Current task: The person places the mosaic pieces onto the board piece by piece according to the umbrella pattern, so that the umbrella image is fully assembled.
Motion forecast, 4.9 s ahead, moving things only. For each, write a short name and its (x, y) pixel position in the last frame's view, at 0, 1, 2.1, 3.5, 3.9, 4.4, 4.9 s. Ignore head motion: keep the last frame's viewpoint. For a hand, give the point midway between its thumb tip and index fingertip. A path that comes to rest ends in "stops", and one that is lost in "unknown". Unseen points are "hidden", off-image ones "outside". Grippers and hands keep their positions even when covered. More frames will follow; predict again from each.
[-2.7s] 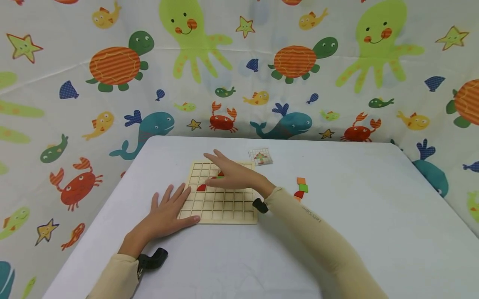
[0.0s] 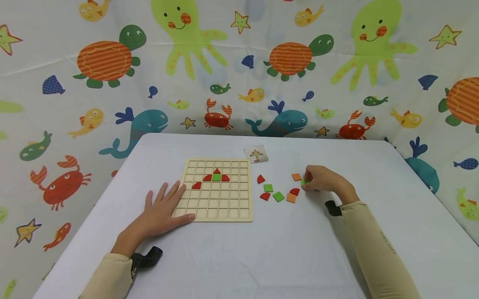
green square mosaic piece: (303, 184) (296, 171) (227, 174) (204, 186) stops
right hand: (301, 185) (293, 170) (222, 173) (201, 183) (200, 183) (198, 175) (221, 174)

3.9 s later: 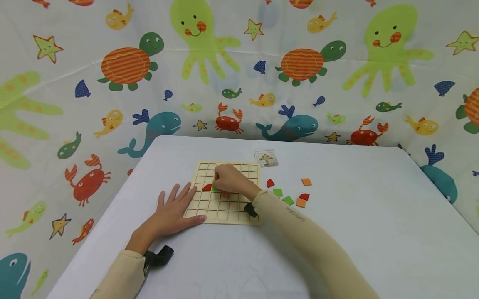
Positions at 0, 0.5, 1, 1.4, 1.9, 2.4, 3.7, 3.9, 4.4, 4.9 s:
orange square mosaic piece: (306, 182) (306, 182) (306, 182) (306, 182) (306, 182) hidden (314, 184) (315, 186) (313, 184) (270, 172)
right hand: (211, 184) (209, 176) (232, 175) (262, 176) (292, 184) (296, 194) (309, 188) (311, 188) (309, 182) (266, 171)

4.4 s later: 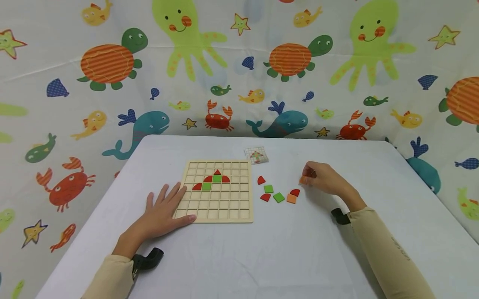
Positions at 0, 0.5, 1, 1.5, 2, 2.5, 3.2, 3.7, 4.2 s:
orange square mosaic piece: (303, 180) (260, 170) (235, 168) (219, 177) (214, 186) stops
right hand: (299, 179) (256, 169) (230, 166) (214, 176) (210, 184) (212, 185) (207, 173) (240, 171) (279, 181)

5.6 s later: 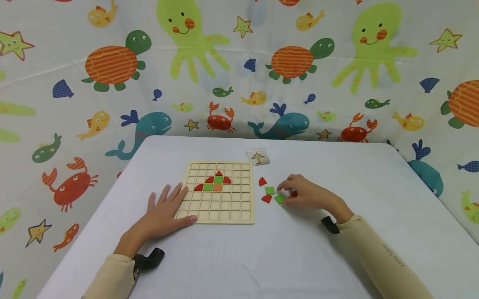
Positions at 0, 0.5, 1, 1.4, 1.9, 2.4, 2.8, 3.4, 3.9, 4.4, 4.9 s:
green square mosaic piece: (280, 199) (281, 199) (276, 193) (255, 181) (232, 178) (228, 182) (227, 188) stops
right hand: (276, 200) (277, 202) (272, 194) (250, 182) (227, 178) (224, 181) (222, 186) (221, 188) (227, 177) (257, 181) (285, 185)

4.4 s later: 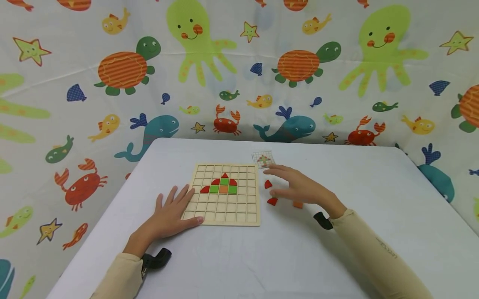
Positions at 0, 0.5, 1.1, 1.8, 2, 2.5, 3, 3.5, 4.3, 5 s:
red quarter-circle mosaic piece: hidden (302, 197) (302, 197) (302, 194) (302, 193) (304, 190) (306, 187) (300, 181) (256, 168) (244, 182)
right hand: (263, 183) (290, 188) (298, 195) (296, 196) (297, 195) (298, 194) (300, 190) (294, 178) (250, 168) (240, 183)

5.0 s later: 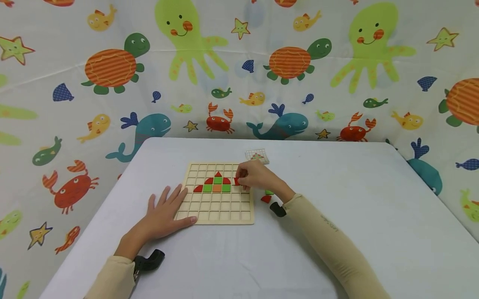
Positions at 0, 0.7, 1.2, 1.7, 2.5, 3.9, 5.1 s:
right hand: (233, 181) (229, 189) (227, 183) (241, 166) (256, 171) (261, 188) (263, 189)

